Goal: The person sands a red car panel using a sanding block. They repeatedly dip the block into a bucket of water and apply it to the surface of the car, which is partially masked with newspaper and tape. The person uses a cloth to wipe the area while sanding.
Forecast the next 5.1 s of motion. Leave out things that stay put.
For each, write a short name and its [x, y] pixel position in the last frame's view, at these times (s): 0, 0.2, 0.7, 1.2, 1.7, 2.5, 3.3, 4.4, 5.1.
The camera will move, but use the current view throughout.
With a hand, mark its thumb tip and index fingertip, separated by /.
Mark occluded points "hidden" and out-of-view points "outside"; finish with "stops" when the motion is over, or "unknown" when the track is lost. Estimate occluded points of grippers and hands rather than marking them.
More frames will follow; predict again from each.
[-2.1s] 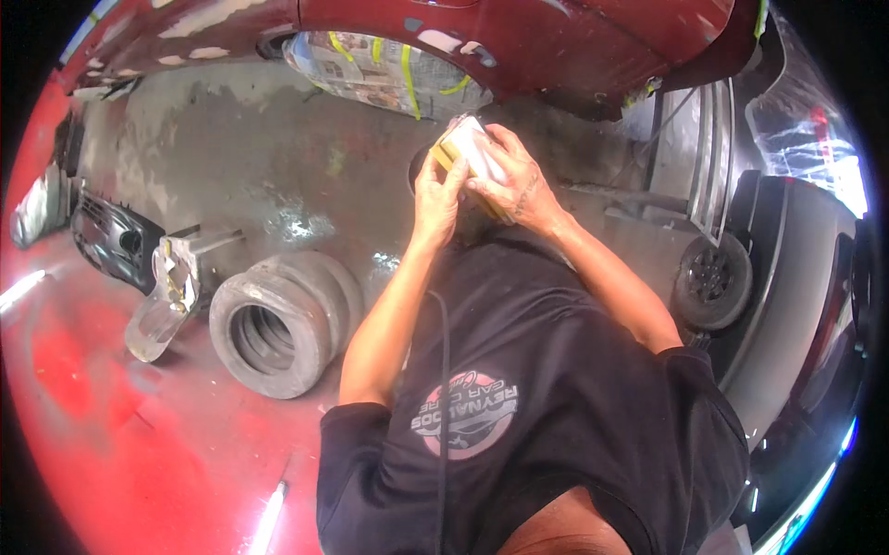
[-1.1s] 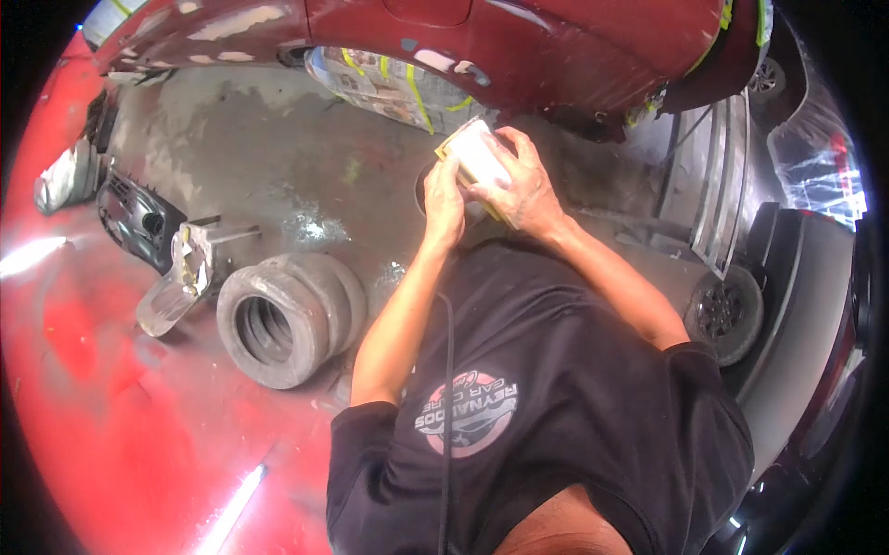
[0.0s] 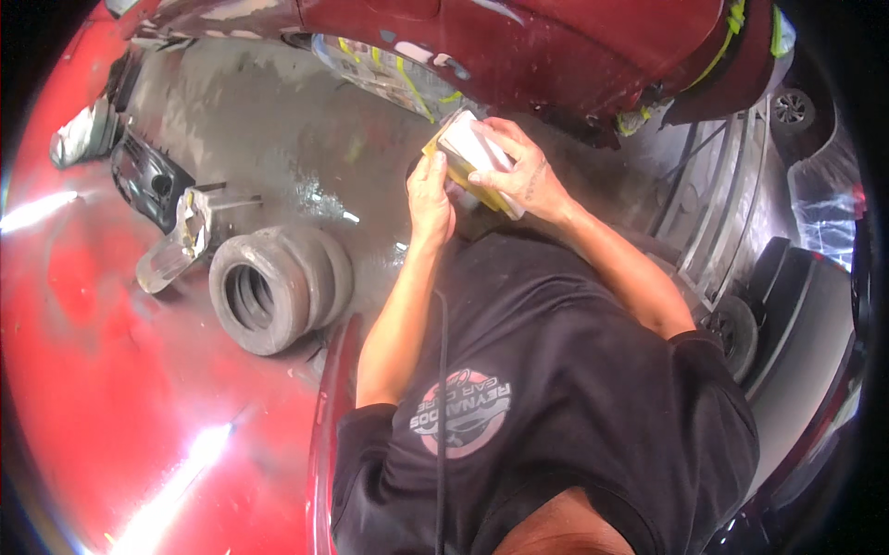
white sanding block: [478, 157] [450, 144] [420, 152] [436, 164] [406, 191] [470, 225] [482, 194] [499, 246] [496, 224]
yellow-backed dark sandpaper sheet: [456, 168] [419, 149] [389, 165] [398, 173] [384, 205] [457, 241] [461, 198] [480, 235] [475, 220]
grey cloth: hidden hidden hidden hidden hidden hidden [447, 212] [480, 248] [472, 229]
left hand: [438, 152]/[451, 139] [427, 148]/[432, 132] [383, 157]/[400, 144] [365, 154]/[384, 143] [383, 187]/[383, 167] [435, 219]/[434, 214] [433, 201]/[442, 204] [471, 192]/[471, 194] [444, 190]/[446, 190]
right hand: [474, 180]/[476, 124] [450, 178]/[452, 123] [408, 177]/[424, 119] [443, 145]/[423, 139] [393, 201]/[409, 164] [450, 221]/[454, 206] [479, 193]/[474, 199] [496, 240]/[495, 251] [494, 220]/[490, 223]

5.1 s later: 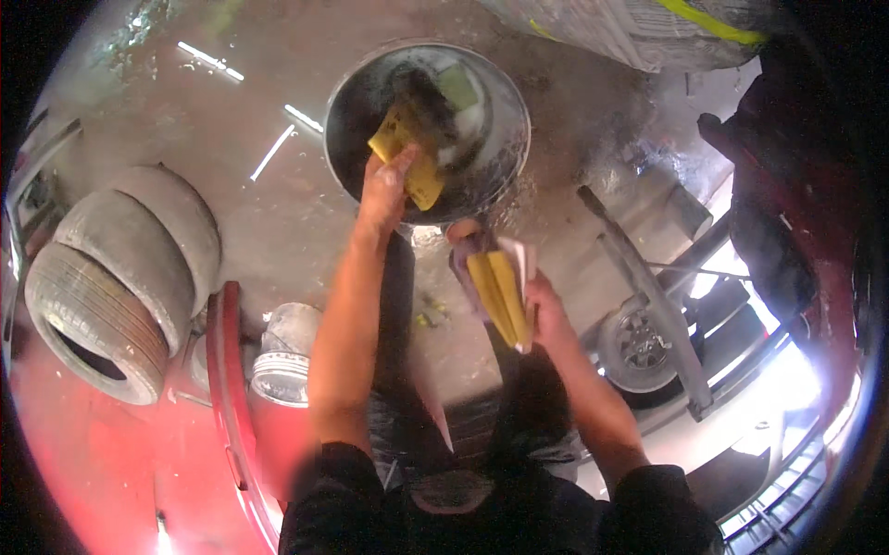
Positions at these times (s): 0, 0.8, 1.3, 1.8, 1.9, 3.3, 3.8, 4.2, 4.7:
white sanding block: [520, 277] [494, 169] [487, 173] [475, 153] [459, 175] [442, 145] [454, 172] [432, 160] [415, 183]
yellow-backed dark sandpaper sheet: [499, 296] [460, 168] [448, 162] [435, 102] [435, 102] [435, 102] [435, 102] [435, 102] hidden
yellow-backed dark sandpaper sheet: [407, 155] [440, 194] [404, 172] [406, 166] [417, 169] [425, 164] [432, 188] [439, 153] [418, 175]
grey cloth: [465, 266] hidden hidden hidden hidden hidden hidden hidden [438, 98]
left hand: [415, 149]/[412, 136] [449, 192]/[440, 170] [389, 181]/[367, 175] [397, 176]/[384, 163] [404, 174]/[389, 161] [441, 169]/[431, 153] [427, 156]/[422, 147] [430, 159]/[441, 159] [411, 152]/[410, 154]
right hand: [525, 284]/[498, 252] [498, 153]/[481, 146] [475, 164]/[483, 129] [465, 170]/[490, 119] [448, 197]/[468, 134] [447, 168]/[451, 132] [466, 168]/[479, 130] [464, 190]/[457, 155] [426, 114]/[424, 101]

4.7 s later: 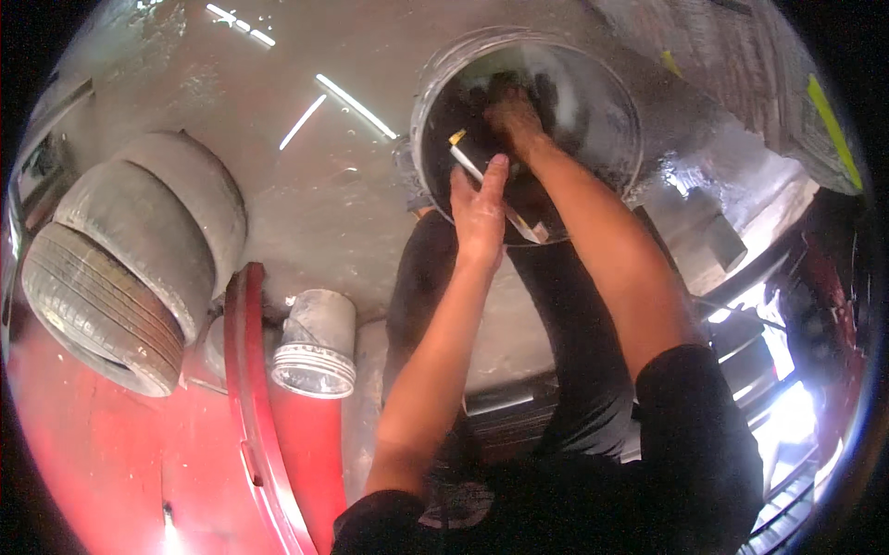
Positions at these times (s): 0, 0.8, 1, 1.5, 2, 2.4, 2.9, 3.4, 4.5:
white sanding block: [493, 191] [590, 456] hidden outside hidden hidden hidden hidden hidden
yellow-backed dark sandpaper sheet: [497, 183] [596, 445] hidden outside hidden hidden hidden hidden hidden
grey cloth: [506, 92] [679, 436] hidden hidden hidden hidden hidden hidden hidden
left hand: [498, 158]/[486, 156] [608, 465]/[605, 385] unknown
right hand: [492, 108]/[488, 93] [661, 481]/[677, 396] unknown

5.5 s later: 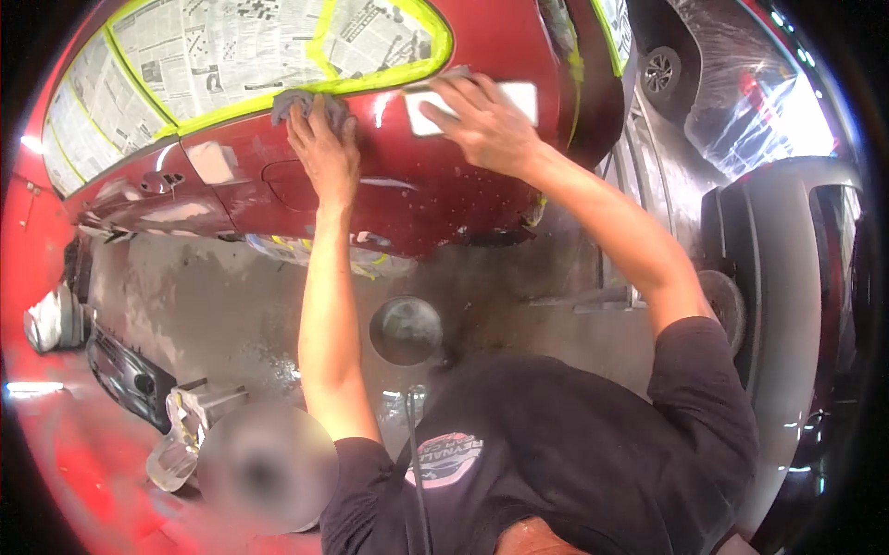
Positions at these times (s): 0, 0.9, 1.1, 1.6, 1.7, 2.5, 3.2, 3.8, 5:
white sanding block: [472, 108] [529, 135] [481, 102] [514, 128] [474, 105] [449, 105] [462, 104] [522, 139] [481, 118]
yellow-backed dark sandpaper sheet: [414, 92] [472, 121] [418, 95] [459, 115] [414, 96] [389, 96] [400, 91] [465, 127] [422, 107]
grey cloth: [306, 107] [305, 113] [307, 111] [311, 108] [317, 104] [307, 112] [329, 118] hidden hidden
left hand: [353, 120]/[319, 97] [350, 128]/[309, 103] [353, 126]/[314, 100] [361, 126]/[320, 100] [365, 127]/[324, 101] [346, 115]/[315, 100] [350, 117]/[342, 102] outside outside
right hand: [459, 129]/[431, 105] [495, 138]/[472, 116] [476, 126]/[450, 103] [492, 137]/[466, 112] [467, 128]/[439, 104] [444, 129]/[416, 109] [459, 132]/[430, 109] [502, 154]/[475, 129] [472, 141]/[436, 115]

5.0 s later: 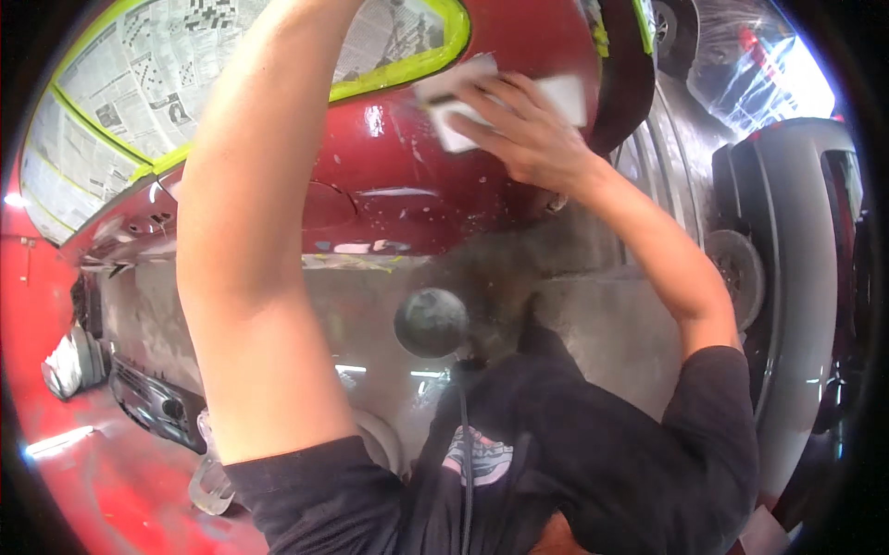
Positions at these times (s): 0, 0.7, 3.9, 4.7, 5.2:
white sanding block: [506, 112] [517, 96] [474, 104] [531, 123] [512, 96]
yellow-backed dark sandpaper sheet: [432, 105] [443, 89] [399, 101] [465, 119] [438, 89]
right hand: [496, 140]/[452, 115] [508, 125]/[469, 97] [480, 137]/[440, 115] [512, 144]/[478, 120] [505, 126]/[465, 101]

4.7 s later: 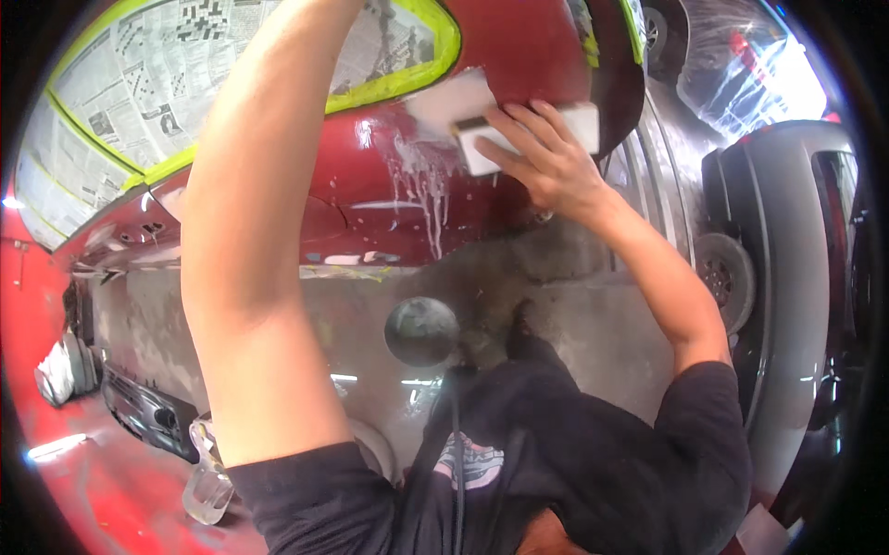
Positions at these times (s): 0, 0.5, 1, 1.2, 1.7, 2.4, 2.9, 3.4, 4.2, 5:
white sanding block: [528, 139] [509, 112] [512, 121] [499, 114] [498, 113] [533, 58] [550, 57] [509, 52] [557, 47] [504, 48]
yellow-backed dark sandpaper sheet: [463, 133] [436, 102] [443, 110] [425, 106] [426, 97] [455, 55] [478, 55] [430, 52] [489, 32] [428, 47]
right hand: [508, 159]/[475, 135] [501, 141]/[463, 116] [507, 151]/[475, 123] [491, 147]/[456, 120] [479, 135]/[447, 120] [524, 88]/[479, 69] [532, 86]/[488, 69] [499, 79]/[454, 62] [523, 69]/[483, 46] [491, 78]/[448, 58]

